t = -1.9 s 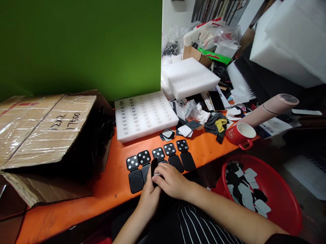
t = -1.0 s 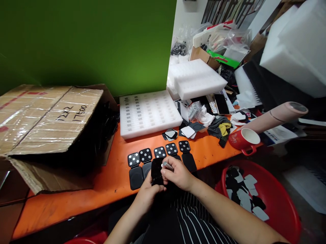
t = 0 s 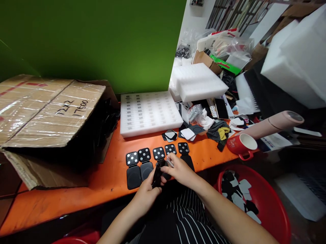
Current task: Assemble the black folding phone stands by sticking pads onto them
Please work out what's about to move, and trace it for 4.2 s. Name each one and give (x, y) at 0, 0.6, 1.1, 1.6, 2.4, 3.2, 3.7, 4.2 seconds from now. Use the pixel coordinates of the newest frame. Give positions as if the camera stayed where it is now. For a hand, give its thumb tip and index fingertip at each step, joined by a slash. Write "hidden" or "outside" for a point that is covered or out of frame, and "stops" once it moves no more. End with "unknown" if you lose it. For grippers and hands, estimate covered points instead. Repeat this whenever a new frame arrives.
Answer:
slim metal hand tool: (169, 163) (169, 160) (162, 168) (162, 169) hidden hidden hidden hidden
left hand: (160, 191)/(165, 169) (161, 188)/(162, 171) (160, 187)/(161, 165) (159, 179)/(157, 159) (163, 175)/(163, 169) (157, 181)/(162, 169) (155, 181)/(158, 166) (158, 179)/(160, 171)
right hand: (162, 169)/(166, 164) (166, 162)/(165, 163) (160, 168)/(161, 171) (155, 174)/(159, 172) (158, 166)/(160, 176) (164, 167)/(166, 176) (158, 175)/(156, 179) (157, 175)/(159, 185)

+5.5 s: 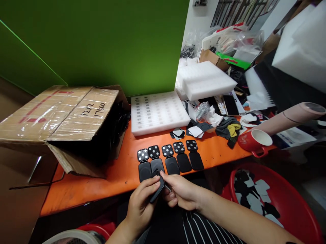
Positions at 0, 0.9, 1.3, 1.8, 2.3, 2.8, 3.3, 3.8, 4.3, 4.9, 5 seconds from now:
black folding phone stand: (157, 186) (130, 167) stops
black folding phone stand: hidden hidden hidden (116, 150) (163, 174) (161, 167) (163, 168) (163, 165) (163, 164) (162, 168) (163, 169)
slim metal hand tool: (168, 188) (172, 177) (174, 175) (173, 175) (170, 168) (167, 162) hidden hidden hidden hidden hidden
left hand: (154, 193)/(161, 185) (129, 156)/(127, 150) (117, 151)/(122, 149) (121, 157)/(126, 155) (156, 182)/(164, 177) (166, 173)/(163, 161) (166, 177)/(163, 159) (167, 174)/(168, 165) (170, 174)/(170, 166) (163, 174)/(165, 162) (161, 177)/(166, 163)
right hand: (159, 171)/(161, 184) (167, 166)/(168, 176) (170, 163)/(170, 174) (169, 162)/(169, 172) (166, 153)/(171, 159) (164, 163)/(165, 166) (165, 164)/(165, 168) (161, 166)/(164, 172) (159, 169)/(164, 174) (167, 160)/(169, 168) (167, 161)/(170, 171)

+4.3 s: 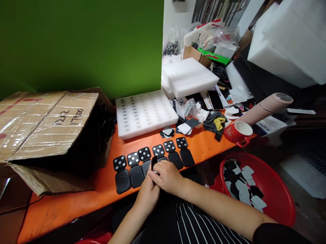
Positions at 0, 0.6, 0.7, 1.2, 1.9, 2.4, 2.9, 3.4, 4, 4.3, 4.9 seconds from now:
black folding phone stand: (154, 166) (153, 171) (153, 172) (151, 173) (155, 171) (153, 174) (151, 173) (145, 175) (159, 186) (152, 181) (157, 180)
slim metal hand tool: hidden hidden hidden (164, 167) (158, 171) (157, 172) (156, 173) (155, 174) (175, 180) (184, 182) (195, 170)
left hand: (160, 176)/(161, 167) (153, 177)/(155, 164) (152, 181)/(156, 165) (155, 172)/(157, 167) (155, 178)/(157, 165) (154, 176)/(158, 163) (153, 176)/(157, 166) (148, 169)/(148, 168) (155, 190)/(163, 182) (154, 175)/(153, 170) (158, 172)/(157, 166)
right hand: (149, 172)/(155, 177) (157, 162)/(159, 171) (157, 163)/(161, 173) (162, 157)/(161, 170) (153, 172)/(156, 176) (154, 164)/(155, 176) (151, 169)/(153, 178) (152, 169)/(154, 180) (160, 172)/(162, 179) (182, 174)/(182, 181) (192, 165)/(194, 172)

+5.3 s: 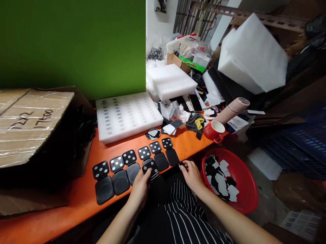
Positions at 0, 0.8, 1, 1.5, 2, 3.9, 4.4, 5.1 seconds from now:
black folding phone stand: (152, 177) (178, 147) stops
left hand: (152, 167)/(154, 164) (176, 170)/(177, 155) (175, 169)/(177, 155) (167, 165)/(167, 152) (167, 163)/(166, 150) stops
right hand: (179, 166)/(180, 166) (181, 146)/(179, 144) (182, 146)/(179, 144) (187, 110)/(184, 109) (179, 108)/(176, 107) (178, 117)/(178, 115) (186, 112)/(184, 109) (191, 168)/(189, 173)

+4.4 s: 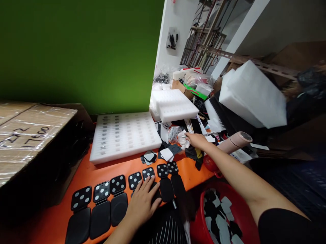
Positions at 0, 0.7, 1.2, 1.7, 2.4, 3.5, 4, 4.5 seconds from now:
slim metal hand tool: (174, 204) (174, 204) (176, 210) (176, 211) hidden hidden hidden hidden
left hand: (159, 199)/(160, 183) (159, 199)/(159, 184) (158, 199)/(160, 184) (150, 233)/(158, 214) (98, 220)/(101, 205) (155, 241)/(173, 229) unknown
right hand: (185, 139)/(184, 135) (187, 211)/(185, 217) (176, 215)/(175, 222) (170, 202)/(173, 211) (159, 229)/(156, 229) unknown

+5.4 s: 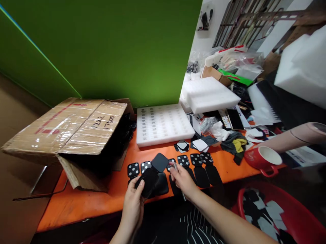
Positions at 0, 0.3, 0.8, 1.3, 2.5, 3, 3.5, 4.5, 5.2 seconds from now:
black folding phone stand: (154, 172) (158, 193) (164, 181) (166, 183) (169, 182) (169, 191) (164, 188) (167, 193) (163, 187)
slim metal hand tool: (180, 181) (174, 173) (170, 176) hidden (172, 189) hidden hidden (187, 206) (179, 210)
left hand: (144, 180)/(142, 177) (152, 183)/(171, 190) (167, 190)/(166, 175) (164, 193)/(166, 174) (173, 198)/(170, 178) (166, 206)/(169, 182) (168, 187)/(167, 180) (169, 197)/(173, 186) (163, 187)/(163, 184)
right hand: (169, 167)/(169, 171) (165, 173)/(169, 178) (171, 177)/(170, 183) (171, 180)/(170, 183) (166, 189)/(169, 194) (173, 185)/(174, 193) (172, 177)/(171, 188) (169, 183)/(173, 194) (167, 192)/(166, 199)

